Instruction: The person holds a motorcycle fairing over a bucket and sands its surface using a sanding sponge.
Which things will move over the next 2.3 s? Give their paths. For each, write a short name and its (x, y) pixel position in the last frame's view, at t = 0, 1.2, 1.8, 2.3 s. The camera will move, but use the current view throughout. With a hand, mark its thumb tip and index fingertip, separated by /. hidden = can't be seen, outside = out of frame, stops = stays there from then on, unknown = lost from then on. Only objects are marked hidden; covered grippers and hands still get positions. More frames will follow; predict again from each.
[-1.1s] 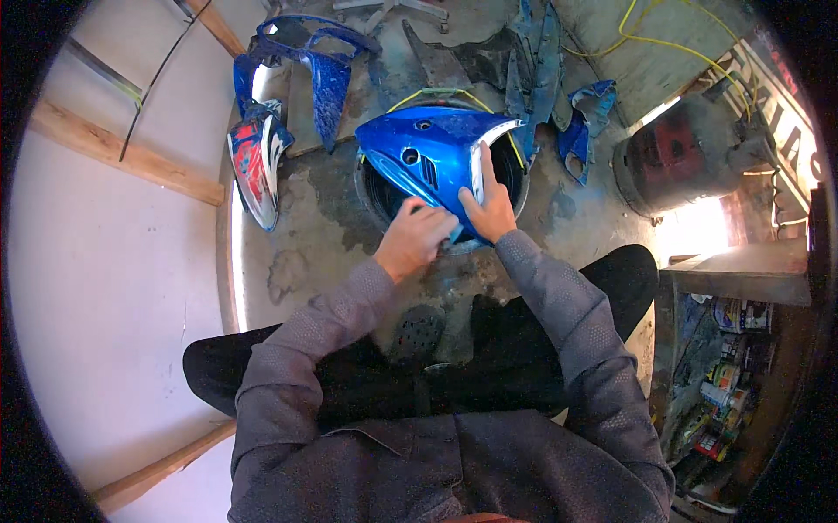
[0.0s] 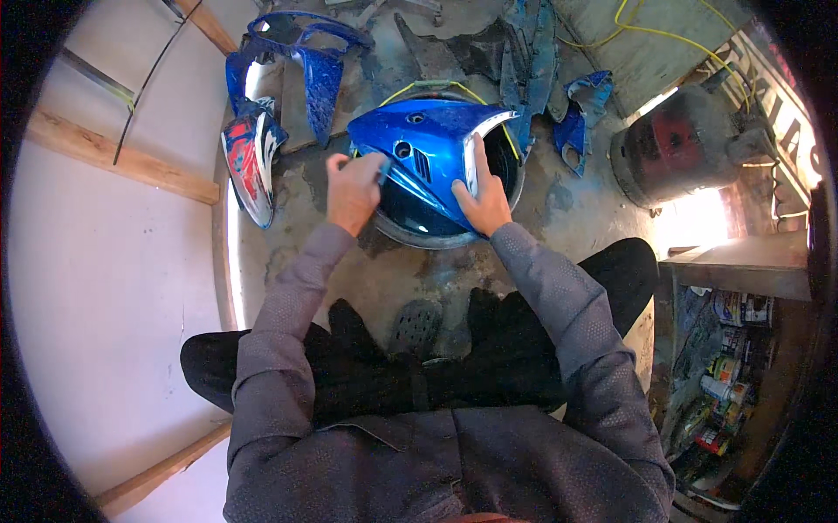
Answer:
small blue sanding sponge: (384, 169) (373, 161) (440, 224) (407, 198)
left hand: (377, 175)/(392, 162) (371, 171)/(385, 160) (417, 213)/(438, 204) (384, 189)/(404, 174)

